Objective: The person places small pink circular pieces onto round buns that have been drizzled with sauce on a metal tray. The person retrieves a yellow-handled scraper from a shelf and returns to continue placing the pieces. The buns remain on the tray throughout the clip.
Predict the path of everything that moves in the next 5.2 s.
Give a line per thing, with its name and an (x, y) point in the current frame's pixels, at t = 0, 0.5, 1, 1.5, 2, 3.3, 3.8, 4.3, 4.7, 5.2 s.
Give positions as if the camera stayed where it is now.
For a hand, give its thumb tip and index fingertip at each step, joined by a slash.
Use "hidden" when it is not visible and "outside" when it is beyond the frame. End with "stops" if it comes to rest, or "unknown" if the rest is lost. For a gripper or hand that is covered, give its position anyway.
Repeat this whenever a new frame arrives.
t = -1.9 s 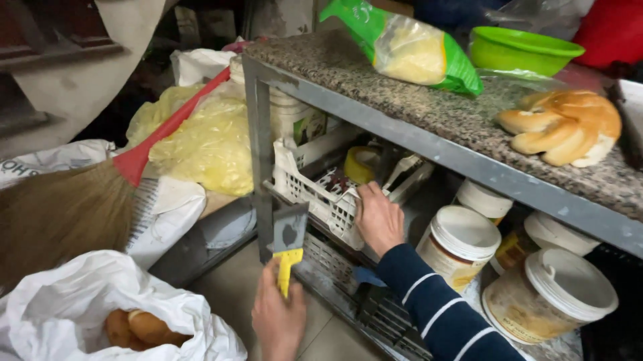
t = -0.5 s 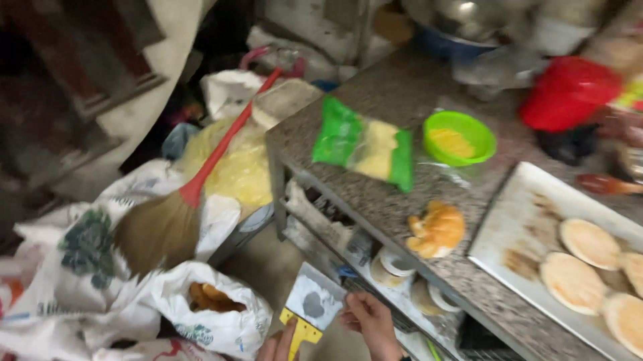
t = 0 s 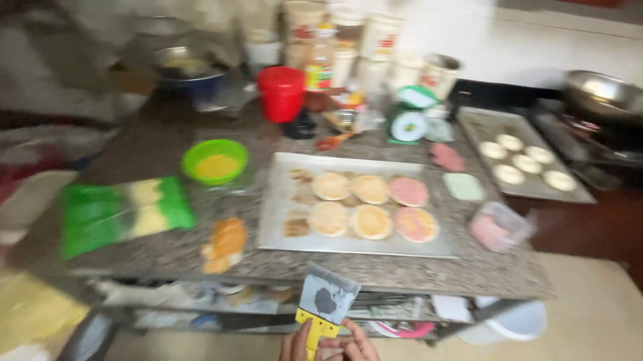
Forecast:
yellow-handled metal scraper: (321, 313) (482, 320) (536, 281) (522, 243) (498, 230) (505, 222) stops
clear plastic tub of sausage slices: (497, 227) (497, 227) (497, 227) (497, 227) (495, 224) (476, 231) (482, 228) (487, 225) stops
handful of pink sausage slices: hidden hidden hidden hidden hidden hidden (483, 225) (494, 212) (464, 206) (433, 214)
left hand: (317, 350)/(311, 323) (472, 345)/(477, 327) (464, 290)/(462, 269) (454, 235)/(452, 225) (490, 206)/(480, 195) (468, 209)/(467, 205) (470, 206)/(465, 201) (493, 202)/(489, 200) (468, 197)/(466, 193) (435, 204)/(435, 203)
right hand: (346, 339)/(335, 320) (484, 329)/(471, 326) (539, 284)/(533, 288) (527, 248)/(527, 247) (504, 232)/(506, 235) (465, 230)/(463, 230) (487, 224)/(485, 221) (489, 210)/(481, 211) (460, 199)/(446, 206) (427, 210)/(420, 211)

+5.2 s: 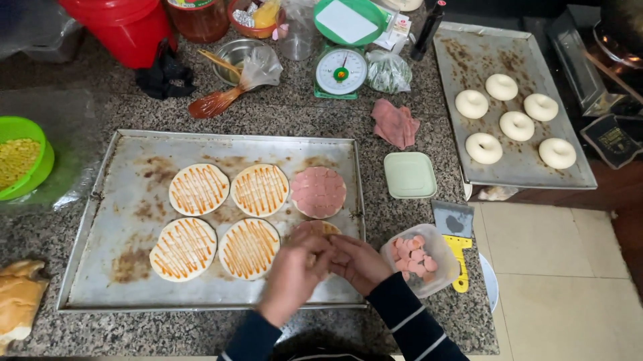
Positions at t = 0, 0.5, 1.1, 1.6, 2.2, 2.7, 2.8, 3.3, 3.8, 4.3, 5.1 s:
handful of pink sausage slices: (333, 258) (315, 258) (346, 249) (342, 252) (329, 260) (340, 255) (340, 256) (339, 253) (339, 260) (340, 250) (338, 254)
left hand: (329, 254)/(330, 251) (308, 250)/(307, 255) (312, 236)/(311, 237) (310, 236)/(303, 238) (323, 252)/(322, 245) (316, 247)/(314, 251) (310, 248)/(306, 252) (315, 245)/(311, 243) (331, 261)/(332, 252) (310, 253)/(312, 250) (309, 258)/(303, 260)
right hand: (333, 241)/(325, 238) (320, 250)/(313, 245) (348, 243)/(338, 237) (340, 245)/(334, 244) (324, 251)/(320, 250) (334, 251)/(332, 247) (334, 253)/(333, 248) (339, 241)/(332, 249) (336, 240)/(332, 247) (343, 239)/(335, 239) (342, 243)/(333, 240)

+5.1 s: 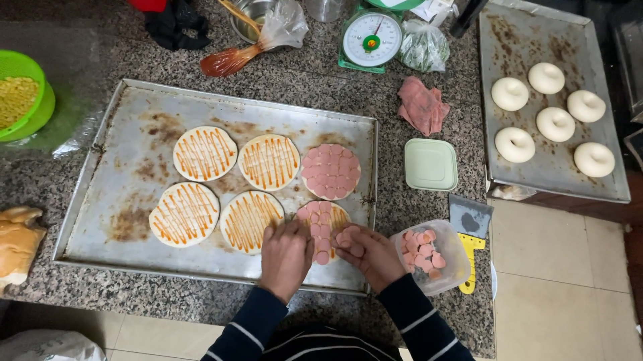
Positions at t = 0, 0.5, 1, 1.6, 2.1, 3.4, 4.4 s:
handful of pink sausage slices: (346, 240) (338, 238) (335, 232) (333, 242) (334, 243) (337, 237) (337, 243)
left hand: (314, 240)/(308, 242) (328, 247)/(334, 234) (336, 253)/(338, 246) (317, 243)/(331, 230) (316, 243)/(327, 232) (319, 224)/(312, 225) (329, 239)/(329, 236)
right hand: (351, 230)/(341, 225) (339, 230)/(335, 229) (336, 226)/(333, 227) (329, 230)/(322, 220) (330, 232)/(325, 217) (339, 225)/(331, 222) (337, 229)/(331, 227)

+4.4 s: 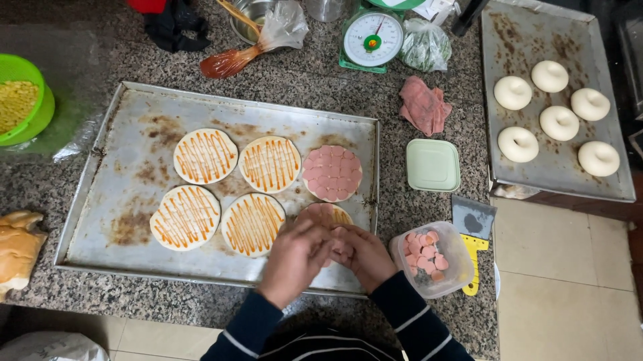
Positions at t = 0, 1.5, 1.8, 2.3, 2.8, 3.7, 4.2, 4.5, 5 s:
handful of pink sausage slices: (338, 246) (351, 252) (361, 238) (362, 233) (360, 238) (359, 252) (363, 247) stops
left hand: (329, 242)/(329, 239) (346, 243)/(342, 241) (332, 217)/(327, 220) (338, 207)/(332, 209) (350, 224)/(347, 233) (342, 218)/(338, 222) (359, 237)/(361, 233) (358, 244)/(355, 242) (353, 241)/(352, 240)
right hand: (338, 231)/(332, 229) (345, 251)/(342, 237) (363, 234)/(356, 225) (363, 229)/(359, 219) (359, 233)/(354, 232) (359, 247)/(351, 241) (367, 237)/(360, 242) (365, 238)/(361, 245) (364, 235)/(351, 235)

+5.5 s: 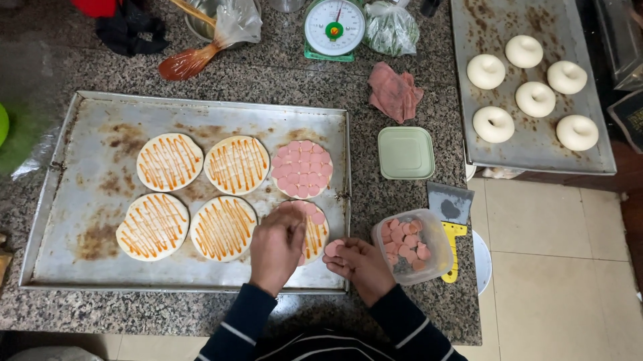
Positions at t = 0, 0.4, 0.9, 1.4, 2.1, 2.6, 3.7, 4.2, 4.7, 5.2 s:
handful of pink sausage slices: (335, 249) (337, 253) (335, 252) (336, 258) (331, 260) (332, 264) (332, 263) (336, 252) (329, 245) (333, 259)
left hand: (303, 223)/(298, 235) (319, 225)/(316, 222) (327, 242)/(326, 244) (316, 241)/(317, 250) (330, 255)/(327, 251) (297, 243)/(298, 247) (307, 239)/(307, 246) (305, 217)/(305, 222) (311, 218)/(313, 216) (313, 241)/(318, 234)
right hand: (337, 247)/(338, 245) (339, 250)/(338, 249) (337, 244)/(337, 245) (336, 252)/(334, 252) (333, 258)/(330, 254) (332, 257)/(335, 251) (330, 246)/(325, 243) (339, 241)/(332, 237) (337, 233)/(324, 234) (331, 240)/(316, 243)

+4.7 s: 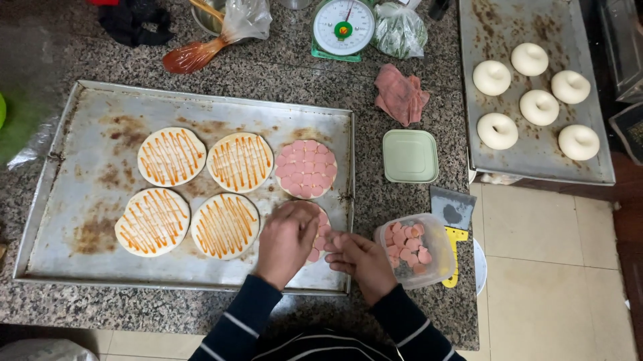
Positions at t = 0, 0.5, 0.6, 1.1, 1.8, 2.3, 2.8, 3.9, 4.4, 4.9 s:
handful of pink sausage slices: (337, 249) (341, 261) (344, 260) (338, 254) (334, 254) (309, 224) stops
left hand: (317, 220)/(318, 218) (318, 243)/(324, 236) (294, 230)/(303, 232) (312, 226)/(309, 213) (333, 255)/(335, 248) (314, 239)/(314, 242) (304, 229)/(305, 233) (361, 273)/(362, 262) (325, 237)/(320, 244) (287, 157)/(289, 161)
right hand: (341, 236)/(328, 236) (335, 243)/(320, 245) (339, 250)/(324, 242) (343, 244)/(339, 243) (353, 226)/(327, 232) (358, 227)/(334, 244) (365, 228)/(340, 245) (364, 254)/(352, 269) (328, 239)/(324, 242) (410, 215)/(401, 218)

